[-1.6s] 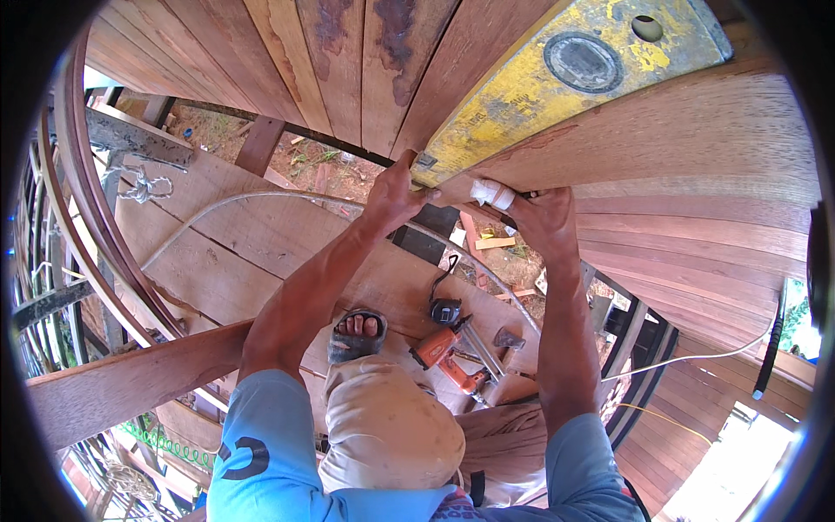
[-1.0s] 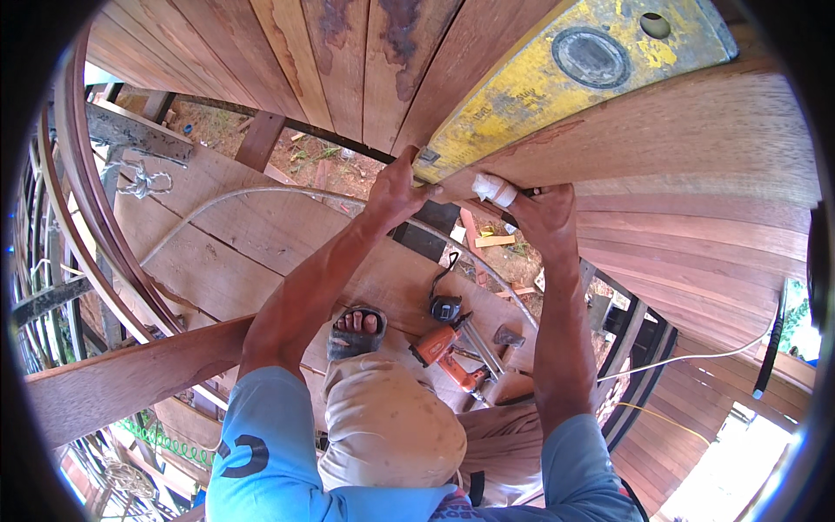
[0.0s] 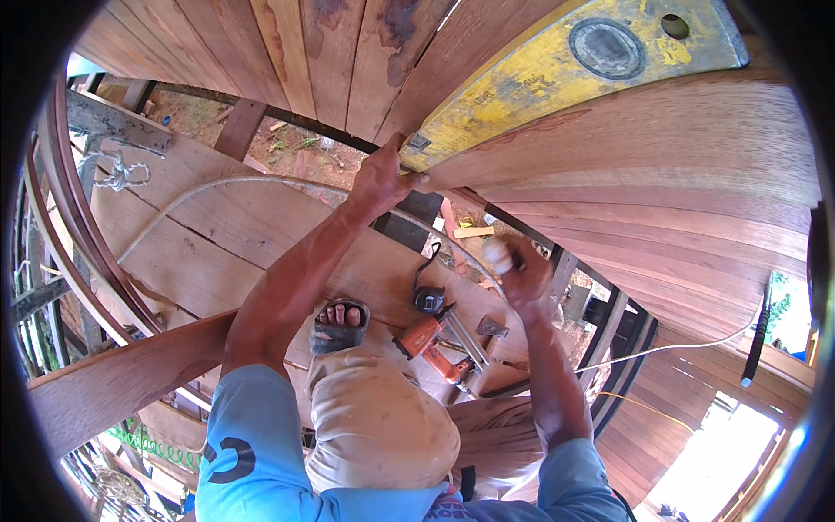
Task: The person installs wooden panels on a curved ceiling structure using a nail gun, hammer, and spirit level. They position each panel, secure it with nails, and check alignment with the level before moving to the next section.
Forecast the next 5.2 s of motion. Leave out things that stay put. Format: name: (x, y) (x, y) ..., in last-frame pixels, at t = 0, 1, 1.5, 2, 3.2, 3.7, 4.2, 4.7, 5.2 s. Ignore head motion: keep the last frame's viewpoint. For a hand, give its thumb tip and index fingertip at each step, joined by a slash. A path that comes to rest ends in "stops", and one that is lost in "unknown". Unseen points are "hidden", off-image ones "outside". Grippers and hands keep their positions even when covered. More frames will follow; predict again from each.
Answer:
yellow spirit level: (558, 78) (442, 128) (419, 158) (418, 165) (417, 163) hidden hidden hidden hidden
orange nail gun: (440, 346) (434, 337) (440, 335) (422, 266) (410, 261) (412, 232) (406, 232) (405, 243) (415, 233)
left hand: (428, 174)/(412, 144) (427, 173)/(410, 135) (435, 176)/(410, 126) (434, 170)/(410, 121) (436, 168)/(419, 126) (433, 172)/(420, 124) (427, 167)/(411, 119) (434, 168)/(417, 122) (436, 170)/(422, 123)
right hand: (487, 251)/(499, 236) (423, 364)/(441, 338) (430, 356)/(445, 330) (422, 279)/(431, 257) (413, 274)/(422, 250) (414, 250)/(423, 237) (411, 252)/(421, 235) (409, 259)/(417, 242) (422, 253)/(427, 234)

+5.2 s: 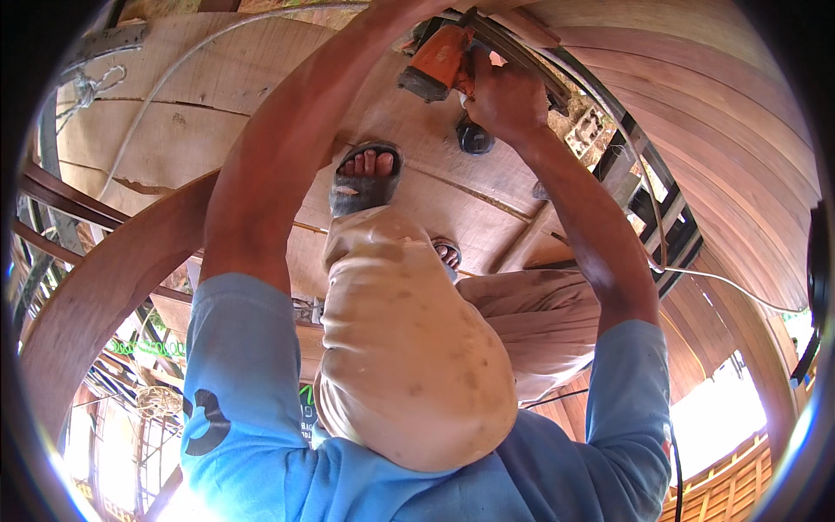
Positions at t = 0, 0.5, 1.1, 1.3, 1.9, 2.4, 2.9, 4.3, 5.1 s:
yellow spirit level: hidden hidden (747, 187) (614, 178) (470, 104) (444, 90) stops
orange nail gun: (466, 60) (463, 60) (493, 192) (485, 193) (487, 193) (485, 195) (510, 193) stops
left hand: outside outside (475, 93)/(473, 57) (445, 129)/(459, 99) (397, 98)/(413, 77) (327, 76)/(338, 54) (321, 149)/(309, 121) unknown
right hand: (472, 90)/(479, 67) (470, 92)/(483, 66) (499, 218)/(508, 187) (483, 224)/(495, 192) (485, 239)/(496, 187) (499, 200)/(505, 174) (496, 127)/(493, 116) (415, 77)/(411, 56) (524, 88)/(514, 71)

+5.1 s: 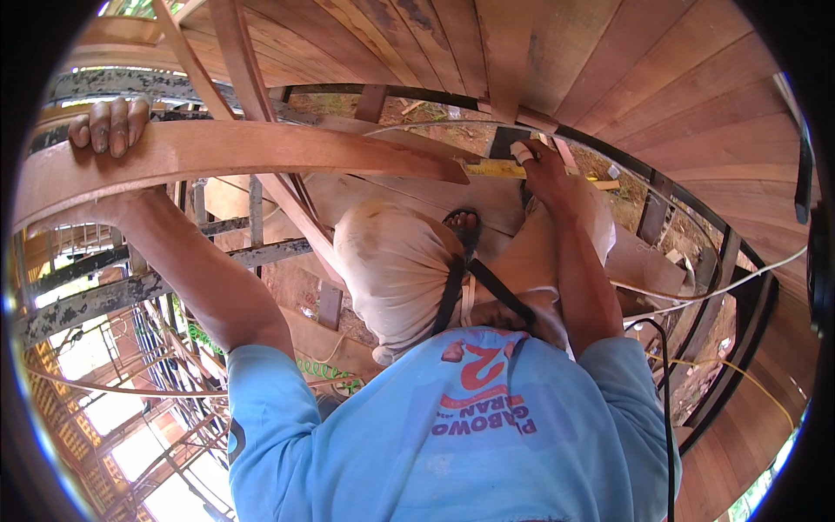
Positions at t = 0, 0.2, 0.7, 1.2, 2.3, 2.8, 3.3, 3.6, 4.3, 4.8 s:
long wide reddish wooden plank: (196, 147) (233, 156) (332, 170) (356, 164) (353, 197) (359, 229) (348, 228) (348, 230) (368, 246) (379, 223)
hatchet with wooden handle: hidden hidden hidden hidden (580, 384) (520, 201) (512, 194) (523, 193) (527, 174) (514, 209)
left hand: (35, 235)/(84, 153) (64, 205)/(116, 143) (152, 139)/(163, 159) (177, 123)/(182, 152) (151, 214)/(151, 228) (174, 285)/(175, 298) (163, 281)/(166, 298) (170, 291)/(174, 312) (174, 305)/(179, 326) (203, 272)/(187, 290)
right hand: (519, 147)/(521, 143) (531, 145)/(530, 141) (615, 228)/(618, 225) (572, 287)/(589, 286) (570, 348)/(574, 335) (523, 234)/(525, 224) (514, 228)/(522, 198) (513, 221)/(527, 203) (525, 208)/(536, 190) (518, 228)/(528, 206)

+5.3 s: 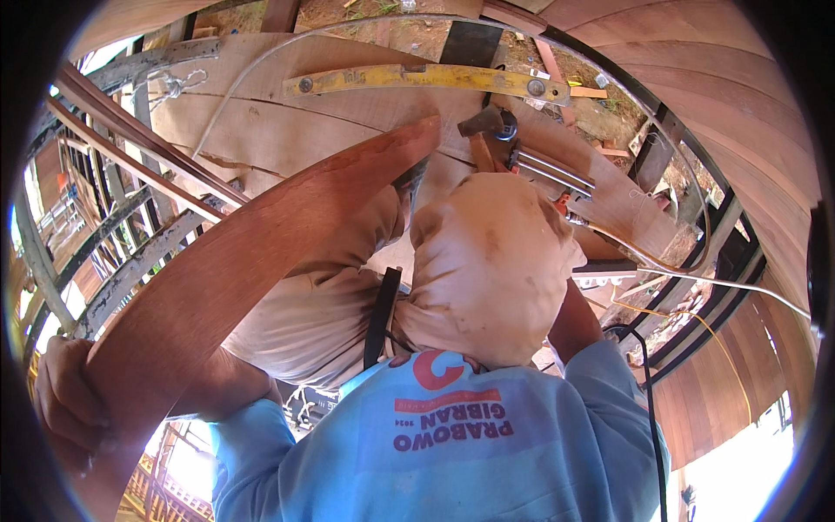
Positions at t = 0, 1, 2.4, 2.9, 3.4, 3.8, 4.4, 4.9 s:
long wide reddish wooden plank: (202, 287) (167, 206) hidden hidden hidden hidden hidden hidden
hatchet with wooden handle: (481, 144) (517, 239) hidden hidden hidden hidden hidden hidden
right hand: (483, 197)/(500, 177) (518, 254)/(518, 259) unknown

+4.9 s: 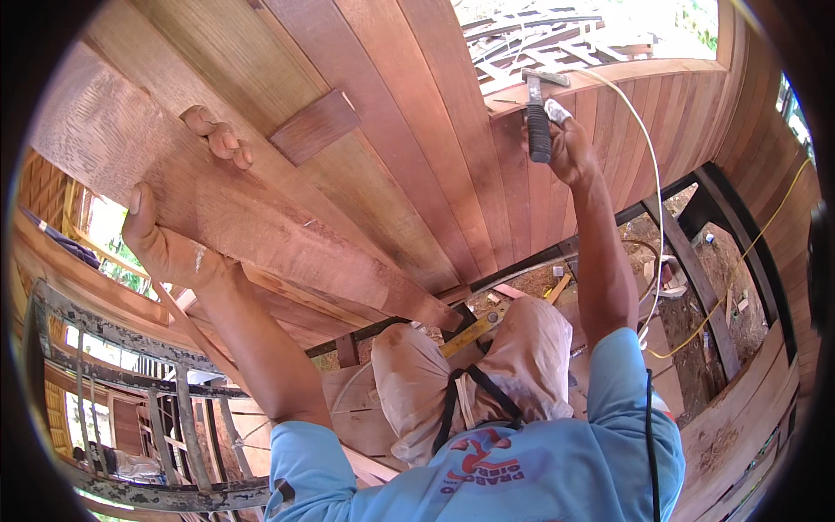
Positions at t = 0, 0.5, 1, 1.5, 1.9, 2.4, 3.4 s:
long wide reddish wooden plank: (215, 202) (238, 193) (240, 200) (248, 192) (252, 181) (235, 227) (291, 159)
hatchet with black handle: (536, 112) (511, 173) (409, 242) (462, 202) (415, 250) (396, 270) (549, 114)
left hand: (124, 208)/(164, 101) (170, 156)/(187, 88) (164, 171)/(190, 96) (180, 151)/(192, 97) (279, 202)/(271, 164) (232, 230)/(235, 176) outside/(149, 23)
right hand: (561, 108)/(539, 111) (494, 223)/(511, 166) (437, 298)/(438, 225) (422, 288)/(450, 217) (430, 314)/(433, 252) (420, 324)/(416, 262) (540, 101)/(532, 104)

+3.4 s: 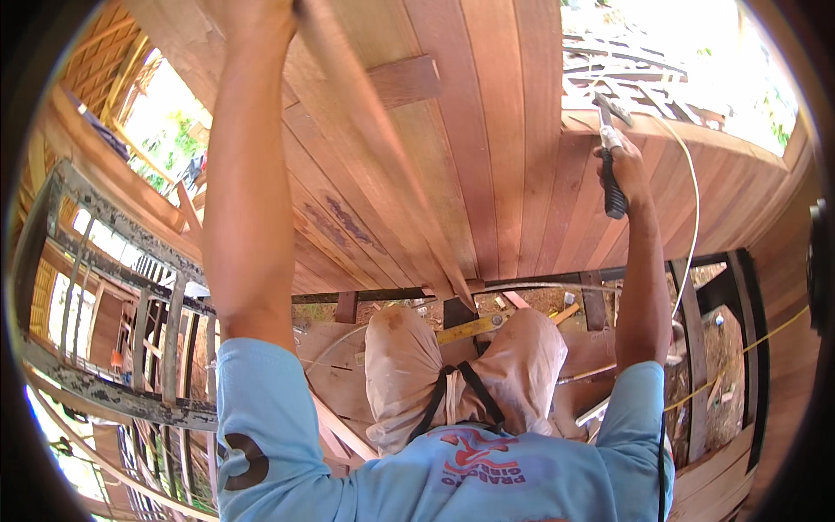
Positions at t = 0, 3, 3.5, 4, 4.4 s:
long wide reddish wooden plank: (352, 111) hidden hidden (323, 87) (297, 16)
right hand: (602, 130)/(593, 130) (561, 385)/(566, 381) (524, 379)/(525, 374) (532, 245)/(526, 231) outside

